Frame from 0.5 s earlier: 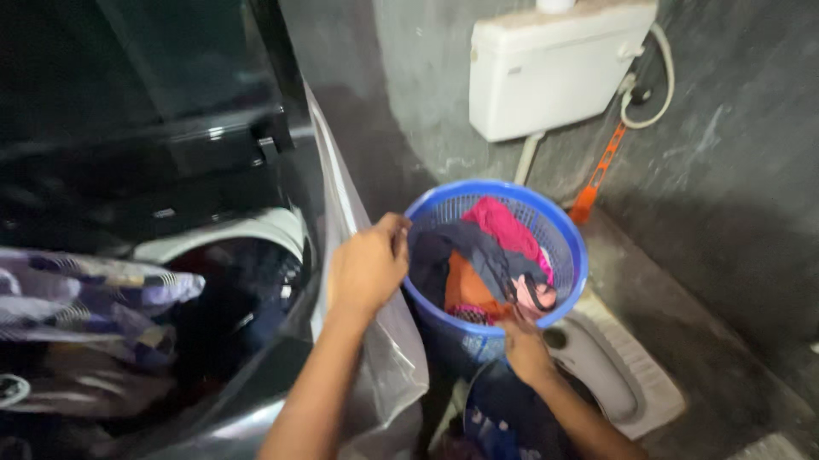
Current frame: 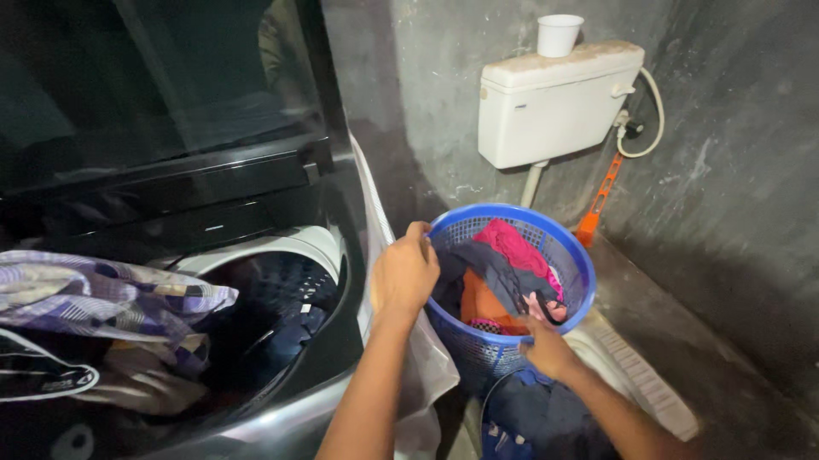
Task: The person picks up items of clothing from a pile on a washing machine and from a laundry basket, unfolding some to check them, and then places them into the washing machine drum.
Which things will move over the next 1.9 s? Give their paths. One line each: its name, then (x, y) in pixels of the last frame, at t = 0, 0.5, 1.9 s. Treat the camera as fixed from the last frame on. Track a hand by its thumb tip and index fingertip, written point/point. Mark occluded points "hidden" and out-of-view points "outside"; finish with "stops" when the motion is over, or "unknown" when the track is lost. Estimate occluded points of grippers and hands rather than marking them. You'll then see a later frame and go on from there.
dark grey garment: (493, 272) (483, 256) (498, 237)
left hand: (427, 242)/(426, 230) (413, 233)/(407, 221) (429, 246)/(417, 235)
right hand: (521, 347)/(519, 319) (478, 281)/(485, 253) (511, 203)/(502, 188)

